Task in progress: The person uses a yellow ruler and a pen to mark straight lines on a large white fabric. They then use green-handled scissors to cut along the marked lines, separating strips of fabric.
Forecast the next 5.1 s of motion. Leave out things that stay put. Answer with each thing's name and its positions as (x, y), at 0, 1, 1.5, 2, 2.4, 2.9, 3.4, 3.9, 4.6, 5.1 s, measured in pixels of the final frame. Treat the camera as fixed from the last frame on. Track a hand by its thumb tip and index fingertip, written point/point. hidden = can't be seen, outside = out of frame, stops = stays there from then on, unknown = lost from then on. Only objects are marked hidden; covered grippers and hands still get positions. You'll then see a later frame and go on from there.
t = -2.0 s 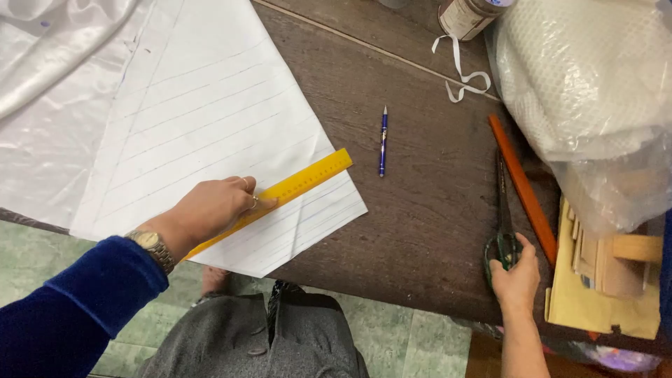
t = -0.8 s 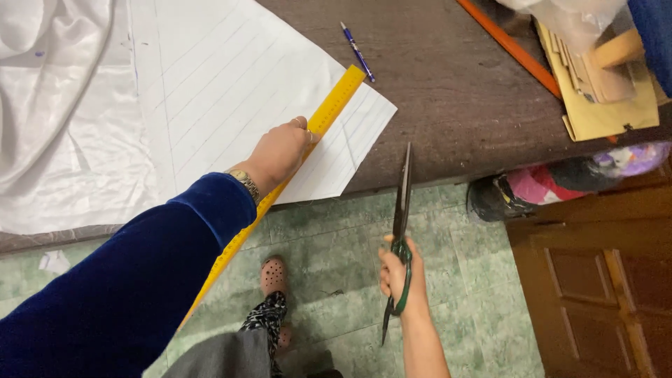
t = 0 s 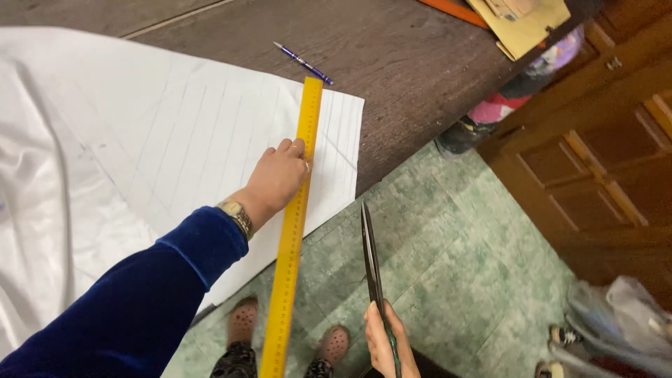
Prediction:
yellow ruler: (292, 231) (299, 216) (302, 217) (302, 216) (303, 211) stops
green-handled scissors: (378, 296) (334, 320) (341, 320) (336, 322) (332, 320) (335, 319) (333, 305) (330, 298) stops
left hand: (300, 171)/(301, 172) (309, 183)/(310, 167) (311, 185)/(309, 167) (311, 188)/(311, 165) (311, 190)/(312, 165) (312, 189)/(311, 166) (310, 181)/(314, 163) stops
right hand: (378, 310)/(361, 314) (331, 324)/(312, 335) (339, 325)/(320, 340) (334, 326)/(317, 338) (330, 325)/(313, 338) (333, 323)/(312, 337) (326, 309)/(314, 326) (319, 299)/(321, 297) (321, 298)/(333, 302) (318, 302)/(311, 299)

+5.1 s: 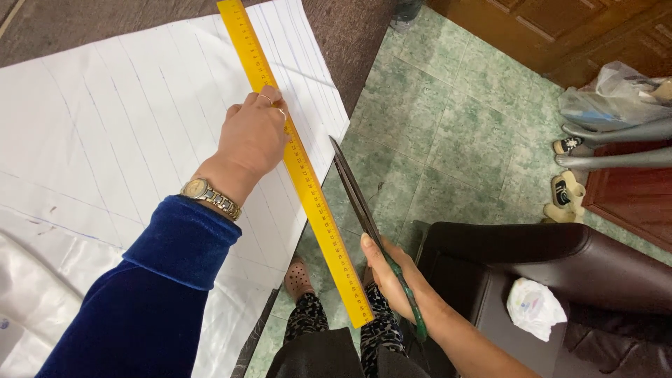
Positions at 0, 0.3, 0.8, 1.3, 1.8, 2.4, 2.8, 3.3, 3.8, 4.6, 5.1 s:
yellow ruler: (295, 161) (295, 161) (295, 161) (297, 164) (299, 168) (298, 165) (298, 169) (301, 172) (301, 172) (303, 178) (303, 181)
green-handled scissors: (373, 233) (372, 233) (373, 233) (368, 220) (367, 215) (367, 213) (368, 212) (359, 199) (359, 197) (351, 185) (351, 186)
left hand: (282, 133)/(280, 110) (283, 134)/(280, 111) (283, 134)/(278, 108) (284, 136)/(281, 115) (285, 137)/(281, 114) (284, 134)/(281, 114) (278, 135)/(280, 119) (272, 147)/(282, 120) (272, 147)/(283, 121) (275, 143)/(284, 124) (277, 130)/(284, 88)
right hand: (365, 242)/(353, 241) (364, 241)/(371, 267) (365, 240)/(370, 269) (358, 225)/(365, 256) (356, 220)/(356, 218) (356, 214)/(352, 219) (360, 213)/(370, 249) (345, 194)/(346, 221) (346, 198)/(351, 234) (336, 178)/(343, 216) (345, 192)/(345, 226)

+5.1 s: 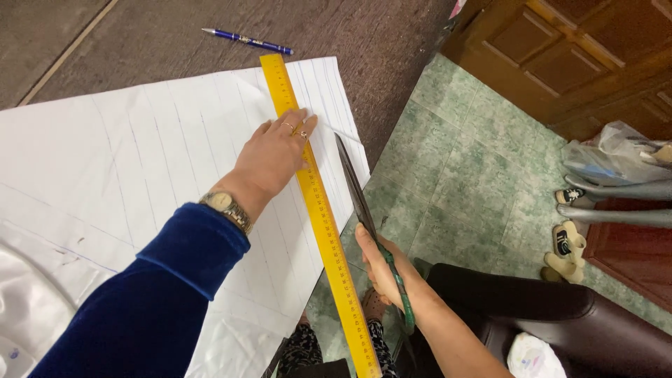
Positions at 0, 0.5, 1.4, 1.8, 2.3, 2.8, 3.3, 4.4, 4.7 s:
green-handled scissors: (370, 226) (364, 215) (362, 204) (357, 198) (360, 195) (354, 181) (355, 177) (347, 158) (346, 153)
right hand: (363, 231)/(361, 265) (352, 214)/(356, 241) (356, 206)/(358, 243) (346, 197)/(350, 235) (349, 195)/(355, 232) (339, 176)/(347, 216) (341, 173)/(348, 213) (332, 151)/(342, 192) (330, 147)/(340, 187)

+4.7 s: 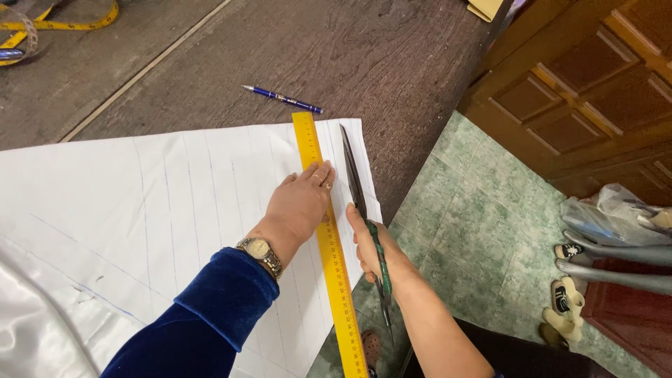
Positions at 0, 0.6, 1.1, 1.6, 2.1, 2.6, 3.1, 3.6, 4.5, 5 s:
yellow ruler: (332, 260) (333, 259) (334, 260) (336, 266) (345, 291) (345, 292) (342, 239) (352, 216) stops
green-handled scissors: (363, 210) (364, 208) (362, 202) (389, 199) (481, 229) (484, 156) (436, 50) outside outside outside
white fabric strip: hidden hidden hidden (352, 180) (352, 180) (352, 180) (352, 180) (352, 180) (405, 52) (375, 102)
left hand: (320, 215)/(331, 177) (318, 214)/(332, 177) (321, 216)/(334, 179) (323, 215)/(332, 177) (318, 218)/(315, 212) (316, 221)/(312, 223) (326, 222)/(321, 221) (408, 169)/(387, 150) (439, 64)/(409, 58) (404, 171)/(386, 173)
right hand: (348, 203)/(354, 241) (351, 198)/(357, 237) (348, 191)/(357, 229) (376, 181)/(380, 221) (461, 227)/(468, 252) (467, 172)/(475, 175) (437, 74)/(438, 57) (429, 12)/outside outside/(379, 28) (383, 13)/(375, 22)

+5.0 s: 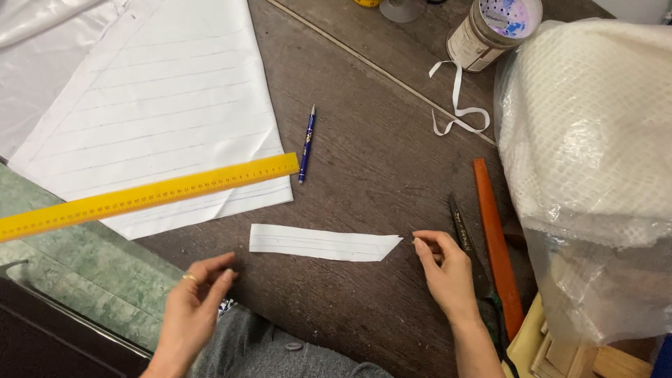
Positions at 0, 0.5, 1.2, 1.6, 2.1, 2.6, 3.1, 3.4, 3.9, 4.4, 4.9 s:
white fabric strip: (321, 244) (322, 245) (338, 243) (307, 243) (331, 266) (318, 261) (299, 259) (298, 260) (310, 231) (357, 211) (363, 210)
left hand: (229, 276)/(233, 257) (253, 246)/(251, 224) (333, 246)/(344, 220) (367, 263)/(365, 261) (281, 283)/(273, 274) (236, 263)/(233, 255) (191, 263)/(196, 247) (176, 259)/(184, 242) (202, 188)/(217, 174) (321, 97)/(332, 89) (360, 92)/(368, 92)
right hand: (418, 241)/(412, 236) (400, 244)/(405, 244) (390, 248)/(393, 248) (381, 265)/(393, 240) (418, 245)/(423, 226) (421, 257)/(421, 250) (424, 260)/(423, 254) (424, 261)/(423, 255) (434, 271)/(432, 266) (419, 324)/(416, 321) (392, 322)/(394, 316)

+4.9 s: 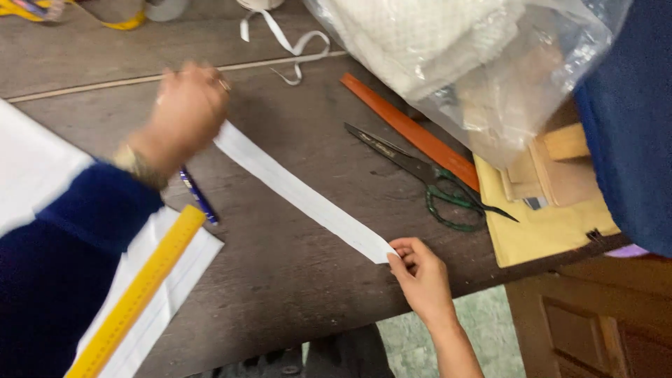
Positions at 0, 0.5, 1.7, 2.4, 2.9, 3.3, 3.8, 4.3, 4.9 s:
yellow ruler: (128, 308) (128, 308) (128, 308) (128, 308) (128, 308) (128, 308) (95, 336) (111, 339) (86, 352)
blue pen: (196, 193) (196, 193) (196, 193) (196, 193) (196, 193) (196, 193) (196, 193) (192, 172) (230, 177)
white fabric strip: (299, 193) (265, 169) (269, 166) (272, 164) (272, 163) (275, 165) stops
left hand: (208, 103)/(216, 97) (366, 232)/(377, 224) (373, 233)/(369, 230) (375, 242)/(363, 239) (376, 240)/(364, 237) (375, 239)/(377, 235) (194, 279)/(198, 268) (123, 336)/(129, 329) (128, 326)/(135, 318)
right hand: (392, 256)/(390, 249) (399, 253)/(396, 250) (401, 256)/(395, 247) (406, 255)/(392, 249) (406, 254)/(392, 248) (412, 254)/(404, 240) (264, 206)/(258, 202) (202, 183)/(202, 168) (240, 188)/(241, 182)

